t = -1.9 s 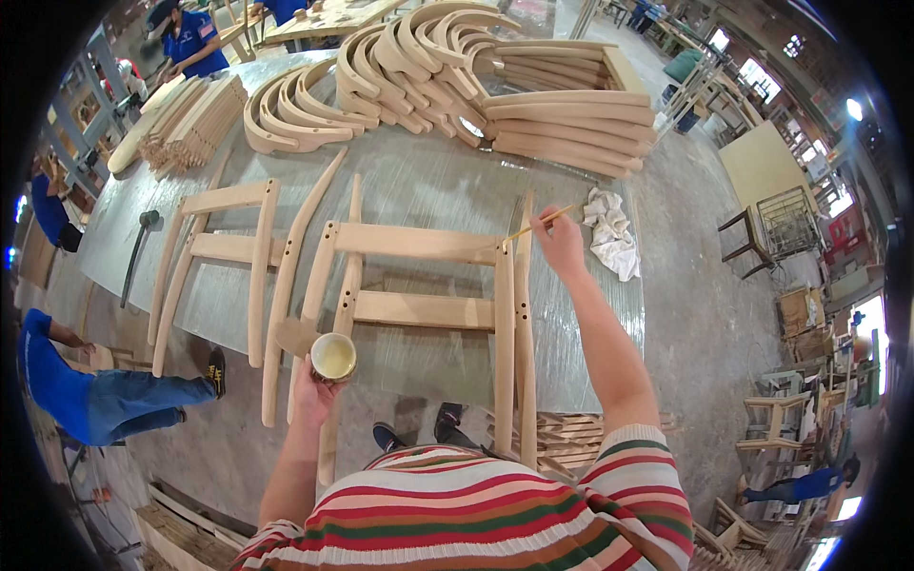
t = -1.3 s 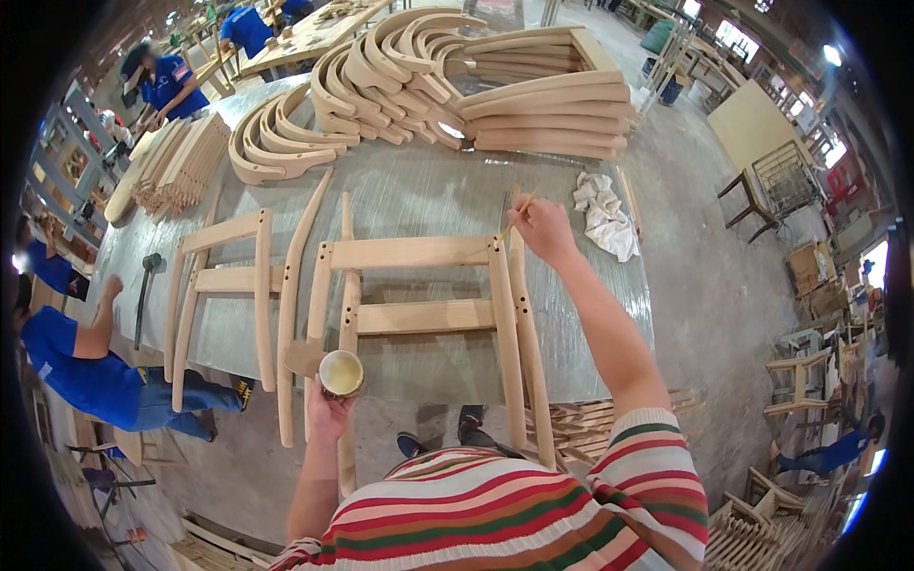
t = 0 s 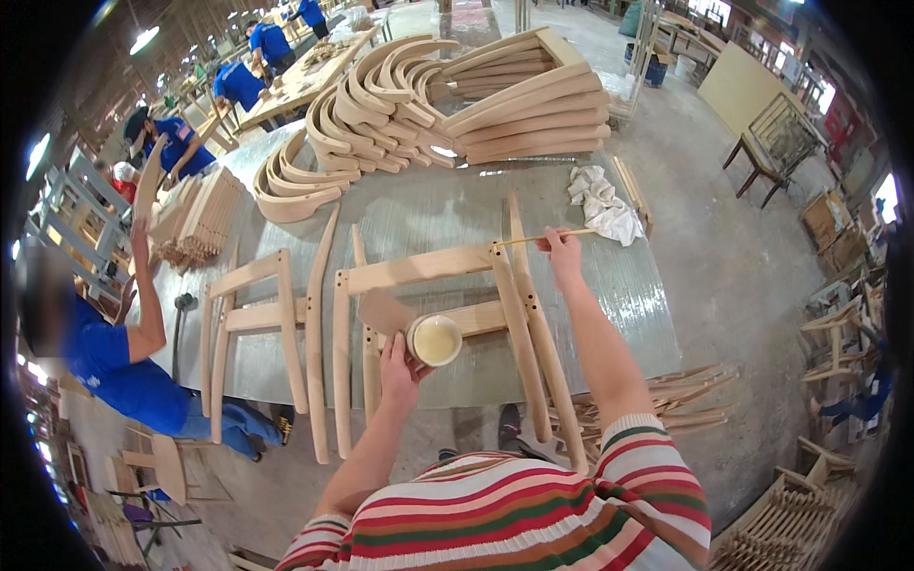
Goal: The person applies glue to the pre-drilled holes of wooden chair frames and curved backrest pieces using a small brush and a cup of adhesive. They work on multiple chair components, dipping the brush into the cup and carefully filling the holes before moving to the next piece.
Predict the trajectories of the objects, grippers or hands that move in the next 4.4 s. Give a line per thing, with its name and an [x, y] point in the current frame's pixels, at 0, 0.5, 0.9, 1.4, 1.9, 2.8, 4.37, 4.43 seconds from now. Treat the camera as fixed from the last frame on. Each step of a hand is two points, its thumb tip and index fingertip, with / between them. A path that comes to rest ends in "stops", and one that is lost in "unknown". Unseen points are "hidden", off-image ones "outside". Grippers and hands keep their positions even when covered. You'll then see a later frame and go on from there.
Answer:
glue cup with brown tab: [434, 340] [406, 370] [430, 350] [435, 343] [437, 314] [493, 302] [359, 394] [359, 393]
thin wooden glue brush: [546, 236] [549, 233] [513, 216] [496, 247] [521, 253] [565, 296] [557, 279] [546, 282]
left hand: [397, 335]/[408, 329] [377, 367]/[387, 359] [395, 343]/[407, 339] [403, 337]/[413, 332] [403, 312]/[413, 304] [458, 300]/[471, 293] [335, 399]/[345, 391] [335, 399]/[344, 391]
right hand: [547, 226]/[545, 233] [546, 224]/[546, 231] [499, 241]/[491, 239] [490, 255]/[487, 237] [509, 253]/[509, 258] [570, 290]/[572, 289] [546, 281]/[551, 281] [542, 282]/[547, 280]

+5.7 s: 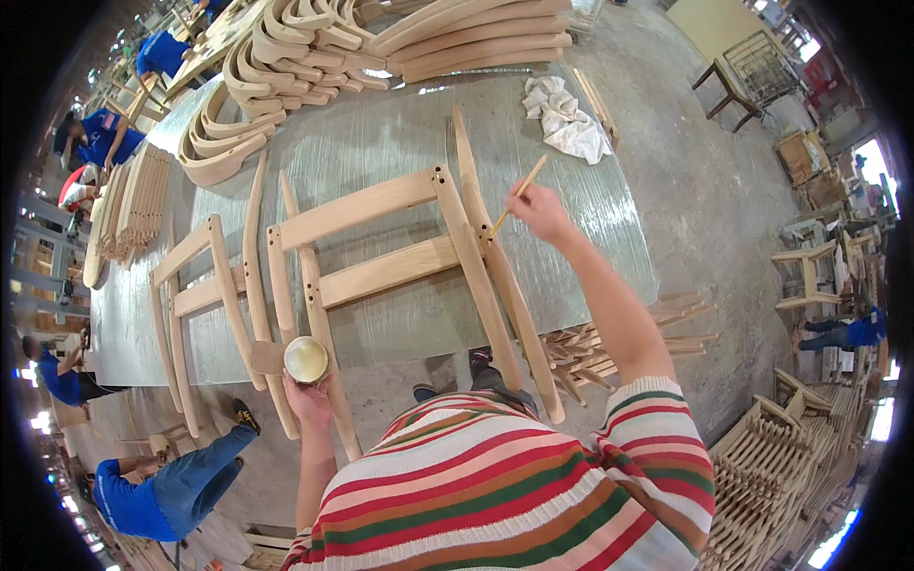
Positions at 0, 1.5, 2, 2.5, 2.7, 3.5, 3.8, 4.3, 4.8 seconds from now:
glue cup with brown tab: [306, 361] [309, 357] [310, 357] [310, 358] [310, 356] [313, 356] [332, 346] [384, 308] [389, 330]
thin wooden glue brush: [518, 194] [547, 233] [545, 230] [547, 223] [542, 209] [507, 222] [522, 197] [424, 269] [424, 307]
left hand: [285, 369]/[295, 356] [288, 366]/[296, 355] [288, 367]/[297, 354] [288, 366]/[297, 355] [288, 367]/[296, 355] [291, 369]/[299, 357] [305, 356]/[315, 344] [346, 300]/[361, 295] [353, 314]/[367, 309]
right hand: [507, 201]/[511, 203] [552, 222]/[552, 231] [550, 219]/[549, 227] [546, 210]/[547, 219] [531, 201]/[536, 210] [503, 224]/[501, 225] [516, 201]/[516, 206] [409, 280]/[413, 273] [424, 313]/[417, 317]

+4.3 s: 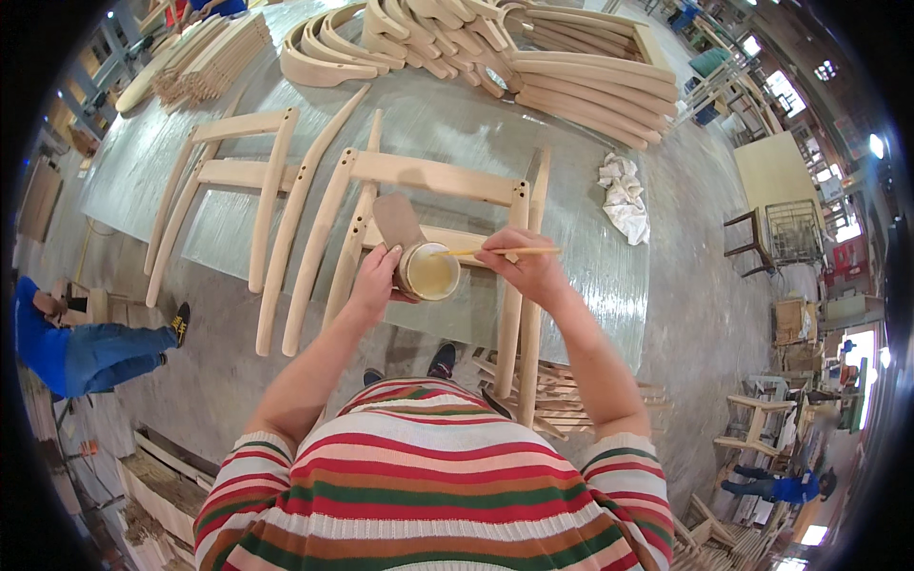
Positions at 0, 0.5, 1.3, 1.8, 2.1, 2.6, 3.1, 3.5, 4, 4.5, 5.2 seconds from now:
glue cup with brown tab: [428, 271] [422, 293] [419, 274] [395, 296] [392, 298] [392, 312] [384, 317] [380, 317] [388, 326] [386, 338] [383, 334]
thin wooden glue brush: [500, 251] [498, 279] [572, 260] [556, 290] [552, 295] [550, 293] [547, 294] [559, 295] [578, 256] [572, 226] [562, 221]
left hand: [399, 247]/[412, 250] [398, 263]/[409, 266] [397, 254]/[412, 254] [381, 276]/[399, 277] [378, 277]/[397, 282] [376, 291]/[395, 295] [371, 298]/[387, 298] [366, 297]/[381, 297] [371, 308]/[384, 307] [367, 319]/[380, 317] [364, 314]/[379, 310]
right hand: [483, 254]/[489, 250] [495, 284]/[489, 285] [586, 275]/[580, 275] [566, 294]/[561, 292] [561, 300]/[555, 298] [559, 299]/[552, 296] [559, 299]/[551, 297] [571, 294]/[562, 295] [586, 246]/[577, 253] [572, 218]/[568, 226] [562, 211]/[564, 224]

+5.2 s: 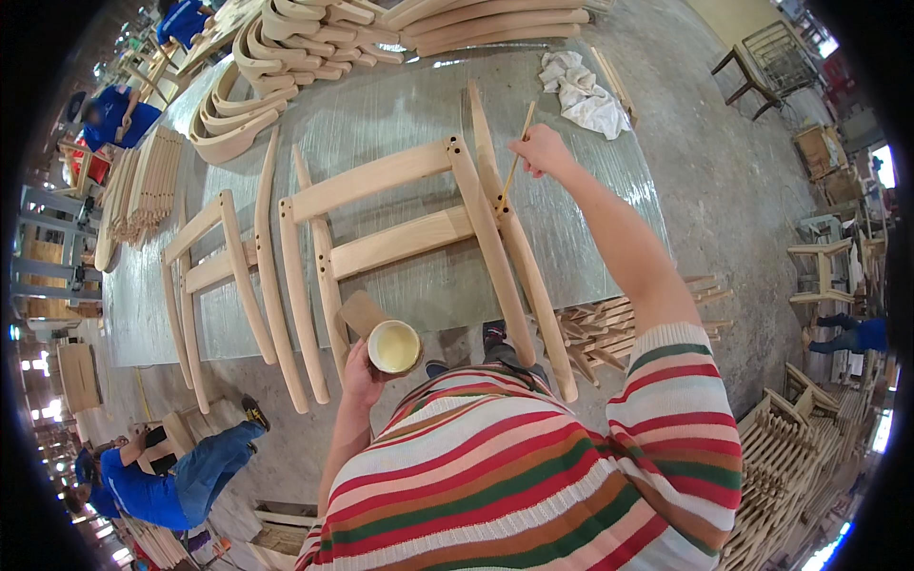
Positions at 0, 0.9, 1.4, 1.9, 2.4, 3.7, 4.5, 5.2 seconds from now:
glue cup with brown tab: [394, 348] [394, 346] [399, 344] [396, 344] [402, 340] [403, 339] [395, 343] [329, 395]
thin wooden glue brush: [518, 154] [533, 138] [514, 157] [539, 153] [560, 210] [559, 190] [512, 184] [354, 282]
left hand: [368, 339]/[381, 328] [369, 338]/[383, 327] [373, 333]/[386, 324] [370, 335]/[384, 325] [375, 329]/[389, 322] [377, 329]/[390, 322] [368, 335]/[379, 329] [315, 385]/[324, 378]
right hand: [512, 145]/[524, 156] [527, 125]/[539, 137] [504, 159]/[517, 165] [546, 152]/[546, 150] [571, 202]/[573, 205] [566, 183]/[567, 180] [520, 183]/[516, 180] [356, 263]/[360, 264]

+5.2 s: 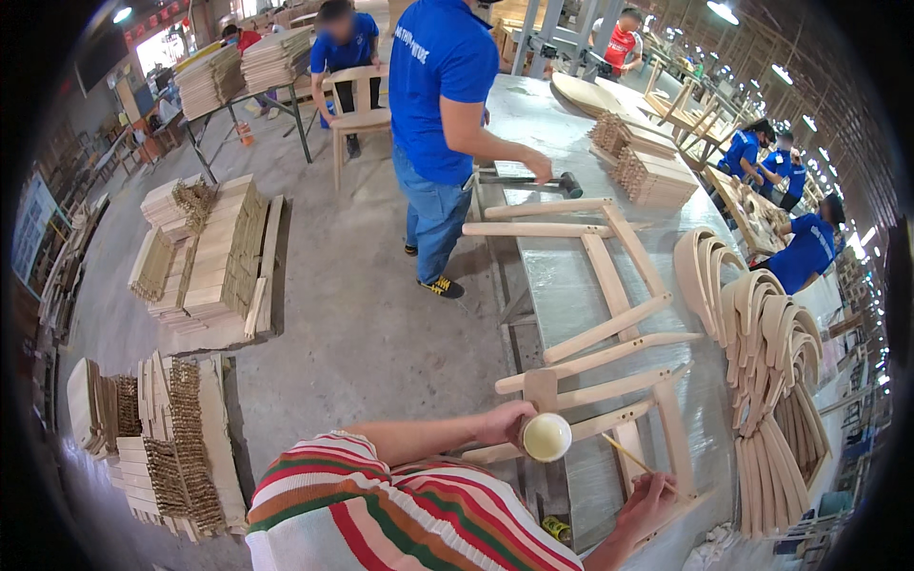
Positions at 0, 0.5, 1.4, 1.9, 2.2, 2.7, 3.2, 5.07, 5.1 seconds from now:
glue cup with brown tab: [544, 437] [556, 415] [611, 473] [627, 495] [648, 525] outside outside stops
thin wooden glue brush: [637, 461] [635, 439] [671, 492] [674, 547] outside outside outside stops
U-shaped wooden chair frame: [674, 435] [674, 435] [674, 435] [674, 435] [674, 435] [674, 435] [674, 435] [655, 373] [656, 375]
H-shaped wooden chair frame: [628, 457] [628, 457] [628, 457] [628, 457] [628, 457] [628, 457] [628, 457] [611, 406] [612, 408]
H-shaped wooden chair frame: [610, 285] [610, 285] [610, 285] [610, 285] [610, 285] [610, 285] [610, 285] [579, 246] [581, 248]
left hand: [539, 412]/[544, 420] [551, 382]/[553, 391] [614, 434]/[613, 442] [638, 461]/[633, 467] [657, 496]/[651, 500] [680, 562]/[676, 563] [689, 489]/[688, 484] [502, 316]/[502, 297] [502, 317]/[503, 297]
right hand: [664, 475]/[661, 476] [636, 436]/[638, 437] [662, 490]/[668, 494] [667, 553]/[670, 551] outside outside outside [548, 517]/[542, 520] [548, 518]/[543, 521]

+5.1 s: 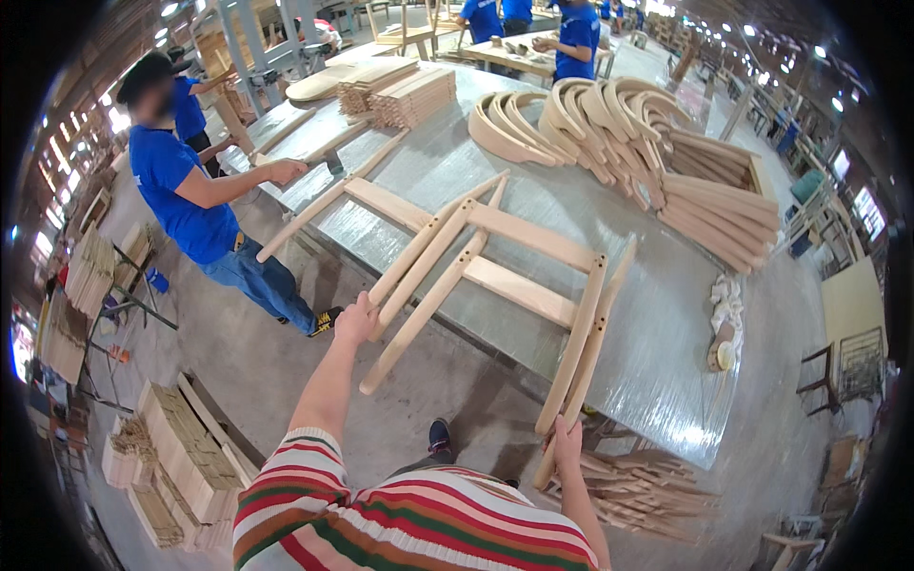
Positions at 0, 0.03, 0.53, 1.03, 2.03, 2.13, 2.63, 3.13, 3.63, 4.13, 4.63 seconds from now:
U-shaped wooden chair frame: [531, 237] [534, 237] [517, 229] [493, 204] [514, 216] [504, 214] [491, 204] stops
H-shaped wooden chair frame: [523, 291] [525, 293] [509, 283] [473, 247] [492, 260] [484, 261] [479, 252] stops
H-shaped wooden chair frame: [388, 204] [391, 205] [354, 202] [348, 188] stops
H-shaped wooden chair frame: hidden hidden hidden [643, 519] [661, 547] [665, 550] outside [725, 555] [662, 374] [643, 341] [643, 347]
left hand: [377, 309]/[365, 295] [378, 309]/[366, 294] [348, 296]/[339, 274] [361, 277]/[355, 252] [554, 385]/[558, 376] [549, 388]/[553, 380] [603, 488]/[613, 478] [598, 515]/[605, 495] [541, 438]/[534, 431] [549, 382]/[543, 373] [562, 366]/[575, 344]
right hand: [560, 414]/[561, 420] [562, 414]/[563, 420] [535, 408]/[543, 409] [555, 407]/[552, 410] [594, 524]/[600, 521] [603, 534]/[607, 533] outside unknown

